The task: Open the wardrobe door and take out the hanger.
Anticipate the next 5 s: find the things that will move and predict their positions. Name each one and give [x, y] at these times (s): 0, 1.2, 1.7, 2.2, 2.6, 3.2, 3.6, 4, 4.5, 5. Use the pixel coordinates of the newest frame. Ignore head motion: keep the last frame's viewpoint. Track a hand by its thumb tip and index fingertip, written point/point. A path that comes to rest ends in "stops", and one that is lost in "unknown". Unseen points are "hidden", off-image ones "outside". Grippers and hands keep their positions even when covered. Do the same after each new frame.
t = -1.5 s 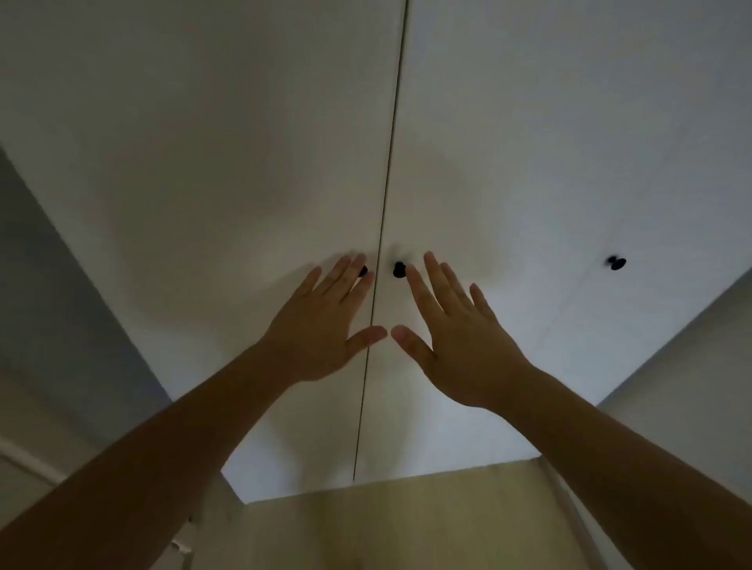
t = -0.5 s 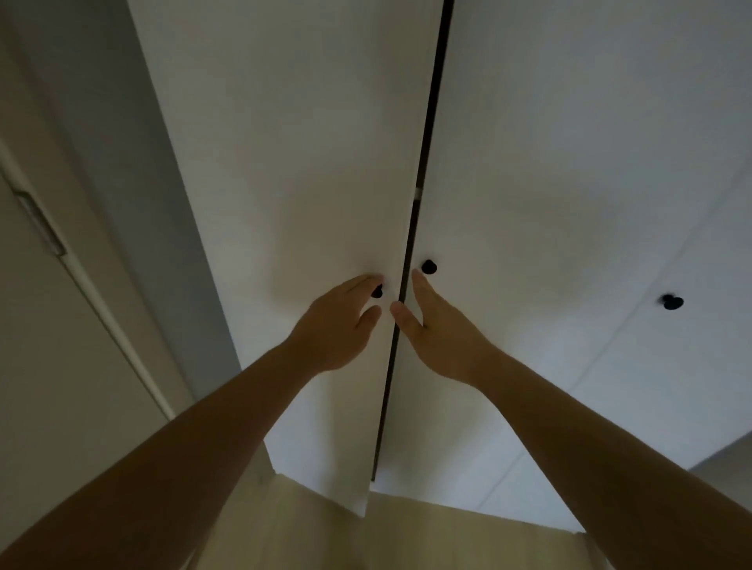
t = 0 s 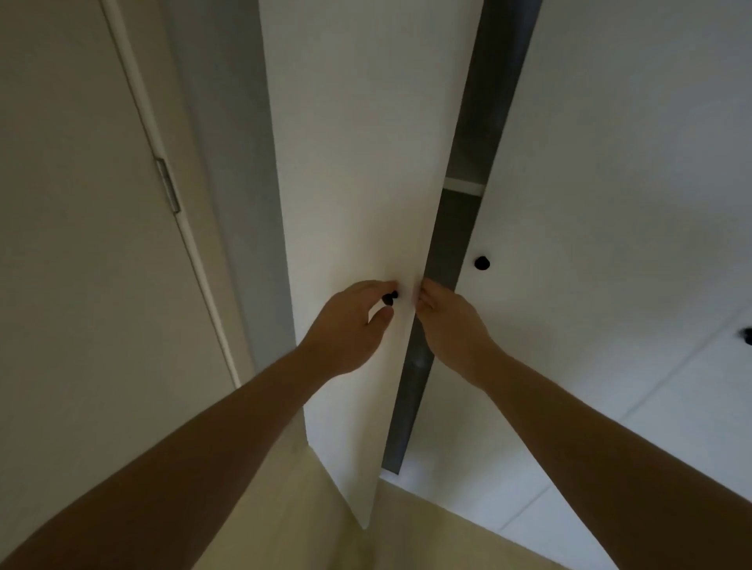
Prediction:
white wardrobe door with black knob: [358, 235] [197, 213] [179, 210] [256, 230] stops
white wardrobe door with black knob: [587, 259] [587, 259] [587, 259] [587, 259] [587, 259] [570, 258] [559, 271] [615, 332] [751, 388] outside
left hand: [387, 302]/[394, 282] [104, 340]/[114, 318] [71, 329]/[78, 305] [254, 277]/[263, 266] [408, 266]/[420, 263] [452, 254]/[463, 249] [463, 270]/[478, 282] [511, 353]/[534, 372] [681, 468]/[701, 505] outside
right hand: [418, 292]/[409, 293] [135, 316]/[130, 341] [119, 311]/[110, 289] [289, 263]/[284, 255] [466, 276]/[463, 269] [488, 267]/[480, 257] [496, 308]/[482, 291] [556, 426]/[548, 380] outside/[742, 515] outside

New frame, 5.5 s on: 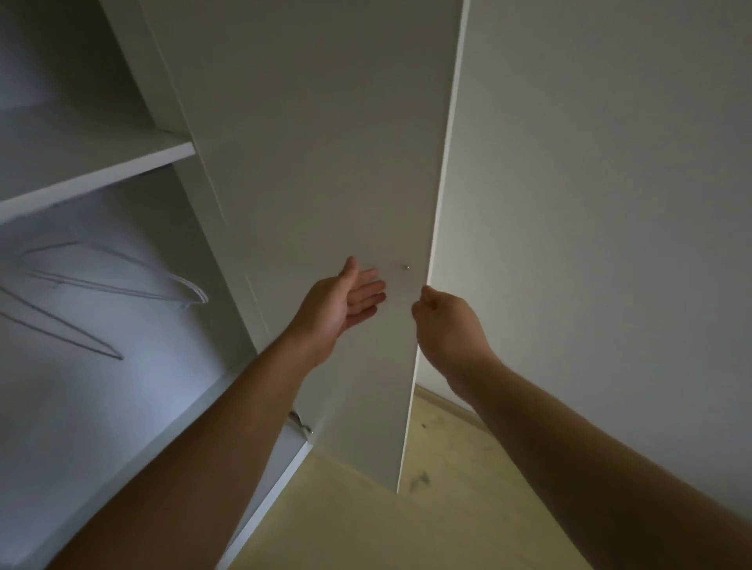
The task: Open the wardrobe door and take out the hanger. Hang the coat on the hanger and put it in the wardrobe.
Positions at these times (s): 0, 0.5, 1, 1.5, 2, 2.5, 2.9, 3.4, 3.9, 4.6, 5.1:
white wardrobe door with black knob: [329, 223] [220, 341] [220, 341] [220, 341] [220, 341] [220, 341] [220, 341] [220, 341] [220, 341] hidden hidden
white wire hanger: outside outside outside outside outside outside [28, 519] [237, 506] outside outside outside
left hand: [352, 258]/[377, 273] outside/[58, 459] outside outside outside outside [7, 517]/[17, 569] [229, 462]/[184, 509] [488, 556]/[434, 542] outside outside
right hand: [422, 303]/[422, 280] [126, 400]/[141, 378] outside outside outside outside [116, 457]/[131, 469] [283, 472]/[268, 507] outside outside outside

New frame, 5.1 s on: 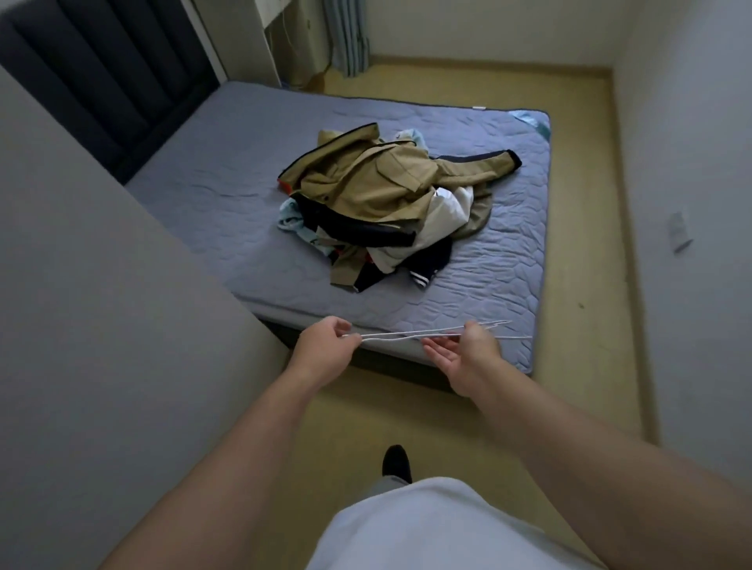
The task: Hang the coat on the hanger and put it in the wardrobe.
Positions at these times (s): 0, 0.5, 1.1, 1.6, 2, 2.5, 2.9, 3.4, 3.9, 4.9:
white wire hanger: [432, 333] [423, 228] [377, 188] [362, 206] [368, 205] [363, 208] [374, 222] [364, 214] [362, 205] [316, 173]
tan and black coat: [370, 186] [370, 186] [370, 186] [373, 180] [363, 164] [351, 175] [357, 193] [364, 211] [351, 189] [325, 188]
left hand: [358, 329]/[350, 323] [367, 243]/[361, 245] [330, 192]/[327, 194] [340, 201]/[334, 198] [333, 196]/[353, 183] [312, 218]/[325, 219] unknown
right hand: [464, 320]/[441, 331] [446, 212]/[426, 221] [387, 182]/[374, 189] [371, 200]/[361, 205] [380, 177]/[378, 193] [361, 208]/[364, 200] [371, 224]/[373, 216] [363, 219]/[364, 207] [356, 207]/[359, 200] [300, 178]/[307, 171]

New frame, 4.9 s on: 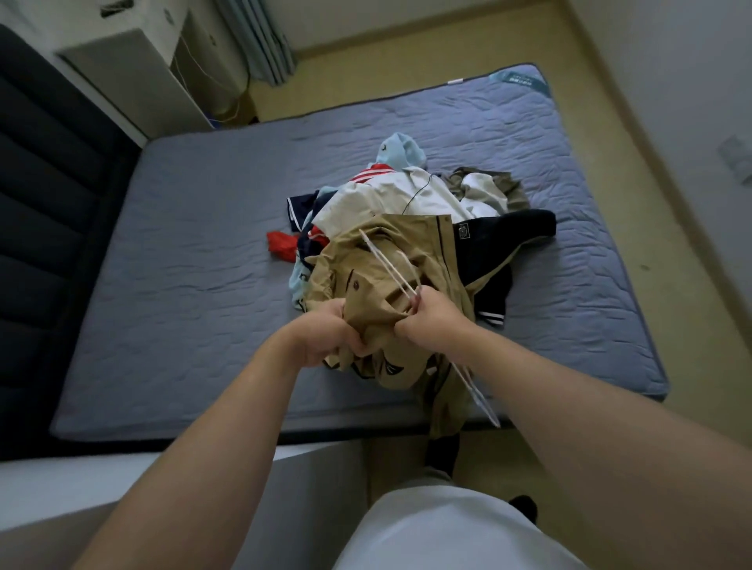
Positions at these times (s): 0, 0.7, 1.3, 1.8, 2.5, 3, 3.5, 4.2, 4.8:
white wire hanger: [417, 308] [524, 387] [470, 316] [444, 329] [510, 292] [699, 277] [721, 309] outside outside
tan and black coat: [388, 288] [402, 316] [379, 339] [405, 397] [467, 350] [520, 328] [538, 267] [680, 308] [679, 317]
left hand: [361, 354]/[378, 327] [341, 325]/[353, 311] [314, 274]/[305, 242] [370, 373]/[398, 320] [448, 233]/[450, 242] [561, 202]/[582, 175] outside/[664, 1] outside outside
right hand: [397, 325]/[401, 309] [487, 343]/[467, 328] [427, 233]/[437, 271] [412, 304]/[406, 302] [466, 287]/[488, 265] outside/[741, 281] outside outside outside

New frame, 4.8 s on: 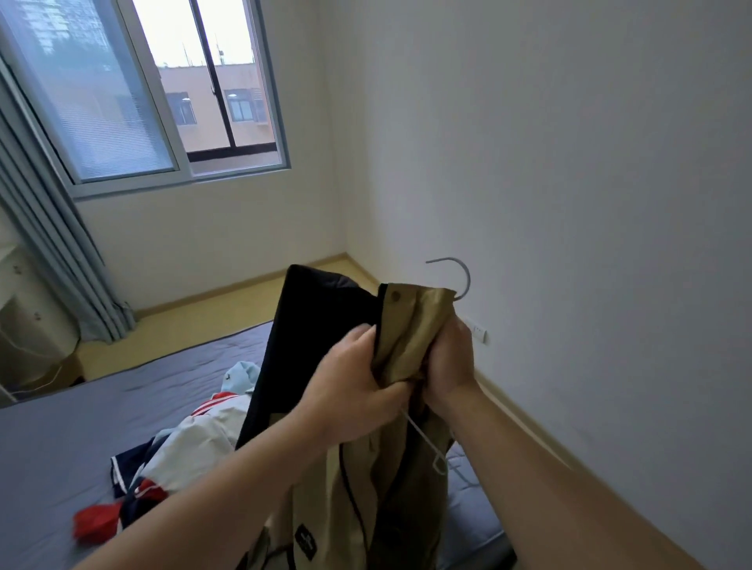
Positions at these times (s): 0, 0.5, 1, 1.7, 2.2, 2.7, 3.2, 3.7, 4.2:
white wire hanger: [421, 423] [409, 359] [405, 355] [397, 310] [381, 312] [334, 313] [332, 300] [490, 309] [654, 316]
tan and black coat: [358, 441] [381, 418] [359, 417] [351, 388] [327, 390] [308, 392] [349, 386] [473, 385] [621, 450]
left hand: [410, 381]/[401, 353] [390, 337]/[377, 289] [400, 313]/[371, 287] [394, 262]/[347, 277] [374, 264]/[347, 264] [324, 267]/[304, 261] [327, 260]/[305, 276] [485, 267]/[447, 295] [672, 292]/[611, 312]
right hand: [426, 303]/[407, 321] [418, 327]/[410, 310] [439, 404]/[442, 407] [446, 376]/[456, 384] [393, 416]/[394, 410] [379, 414]/[388, 401] [451, 315]/[466, 315] [524, 273]/[549, 275] [681, 375]/[694, 388]

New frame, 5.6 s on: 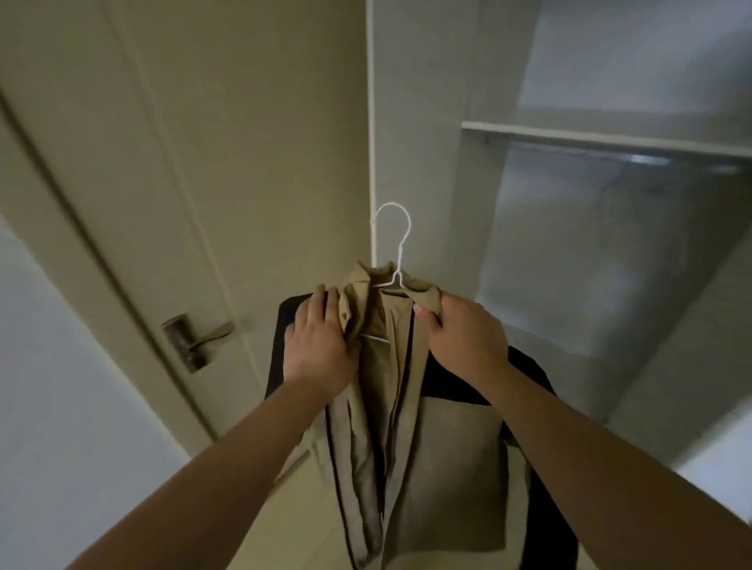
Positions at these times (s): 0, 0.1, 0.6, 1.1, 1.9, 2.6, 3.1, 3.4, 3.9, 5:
white wire hanger: [388, 300] [415, 283] [529, 231] [556, 191] [565, 180] [581, 175] [583, 179] [580, 183] [580, 183] hidden
tan and black coat: [411, 429] [422, 399] [497, 326] [534, 257] [534, 236] [549, 245] [558, 255] [553, 255] [538, 252] [565, 289]
left hand: [357, 337]/[327, 285] [393, 309]/[367, 266] [500, 274]/[510, 233] [537, 193]/[542, 203] [558, 181]/[563, 179] [567, 180]/[575, 171] [570, 189]/[577, 187] [561, 196]/[570, 183] [560, 203]/[563, 188] [512, 322]/[510, 325]
right hand: [419, 304]/[432, 328] [445, 284]/[456, 314] [541, 248]/[538, 265] [561, 207]/[561, 222] [568, 190]/[568, 198] [583, 184]/[586, 191] [586, 189]/[591, 196] [579, 194]/[593, 190] [561, 211]/[570, 205] [525, 331]/[532, 350]

